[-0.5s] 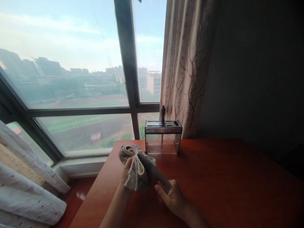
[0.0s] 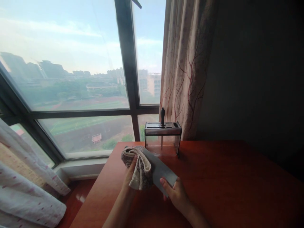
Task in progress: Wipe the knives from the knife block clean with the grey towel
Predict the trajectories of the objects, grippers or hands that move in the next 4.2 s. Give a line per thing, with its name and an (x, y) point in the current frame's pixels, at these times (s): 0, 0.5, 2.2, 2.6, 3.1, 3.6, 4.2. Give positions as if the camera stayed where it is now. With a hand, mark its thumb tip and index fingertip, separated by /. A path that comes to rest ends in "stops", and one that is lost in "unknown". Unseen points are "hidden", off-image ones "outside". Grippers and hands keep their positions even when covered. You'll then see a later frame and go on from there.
grey towel: (137, 167) (137, 166) (127, 163) (147, 171) (142, 169) (151, 175) (147, 170)
cleaver with black handle: (158, 170) (158, 167) (152, 176) (158, 164) (155, 168) (153, 157) (149, 157)
left hand: (139, 157)/(142, 157) (139, 156)/(139, 156) (123, 156)/(126, 152) (145, 160)/(149, 158) (138, 158)/(140, 157) (149, 163)/(152, 161) (145, 161)/(148, 159)
right hand: (161, 179)/(162, 190) (163, 175)/(163, 189) (159, 186)/(163, 195) (162, 181)/(163, 190) (157, 189)/(158, 200) (161, 182)/(163, 198) (160, 180)/(162, 196)

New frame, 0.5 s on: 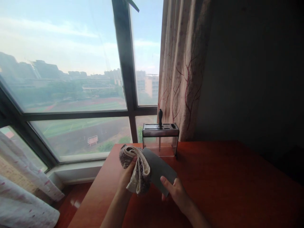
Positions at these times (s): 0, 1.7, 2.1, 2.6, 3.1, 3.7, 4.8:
grey towel: (135, 168) (125, 166) (146, 173) (140, 171) (150, 177) (146, 173) (160, 185)
cleaver with black handle: (157, 168) (151, 178) (157, 166) (154, 170) (151, 159) (147, 159) (160, 161)
left hand: (137, 158)/(137, 158) (121, 158)/(124, 154) (144, 162)/(147, 160) (136, 160)/(138, 159) (148, 164)/(151, 163) (144, 163)/(146, 161) (165, 178)/(163, 171)
right hand: (162, 177)/(162, 191) (158, 189)/(162, 197) (161, 184)/(162, 192) (156, 191)/(157, 202) (159, 184)/(162, 200) (158, 182)/(161, 199) (146, 139)/(148, 127)

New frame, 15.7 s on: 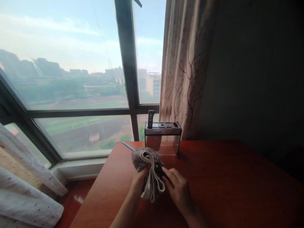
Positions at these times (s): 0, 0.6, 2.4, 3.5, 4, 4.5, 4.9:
grey towel: (150, 170) (149, 170) (141, 169) (146, 174) (134, 168) (129, 166) (132, 165)
honing steel with black handle: (152, 163) (151, 163) (153, 167) (152, 170) (151, 170) (156, 162) (163, 163)
right hand: (166, 179)/(161, 169) (162, 178)/(159, 170) (165, 179)/(162, 171) (162, 183)/(160, 175) (168, 177)/(163, 174) (177, 169)/(177, 166) (185, 163)/(184, 162)

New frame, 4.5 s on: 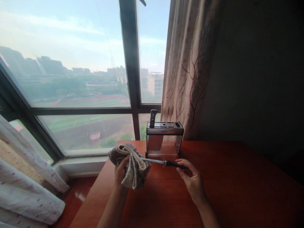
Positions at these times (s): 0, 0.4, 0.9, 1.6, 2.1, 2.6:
grey towel: (130, 165) (134, 164) (137, 171) (140, 166) (135, 166) (134, 165)
honing steel with black handle: (158, 161) (165, 163) (170, 165) (169, 161) (166, 164) (161, 162)
left hand: (131, 156)/(130, 155) (135, 158)/(132, 155) (137, 166)/(137, 162) (140, 160)/(139, 158) (134, 158)/(133, 156) (132, 154)/(135, 153)
right hand: (179, 169)/(178, 166) (187, 163)/(186, 162) (196, 160)/(193, 162) (192, 161)/(192, 156) (189, 161)/(187, 166) (179, 168)/(179, 163)

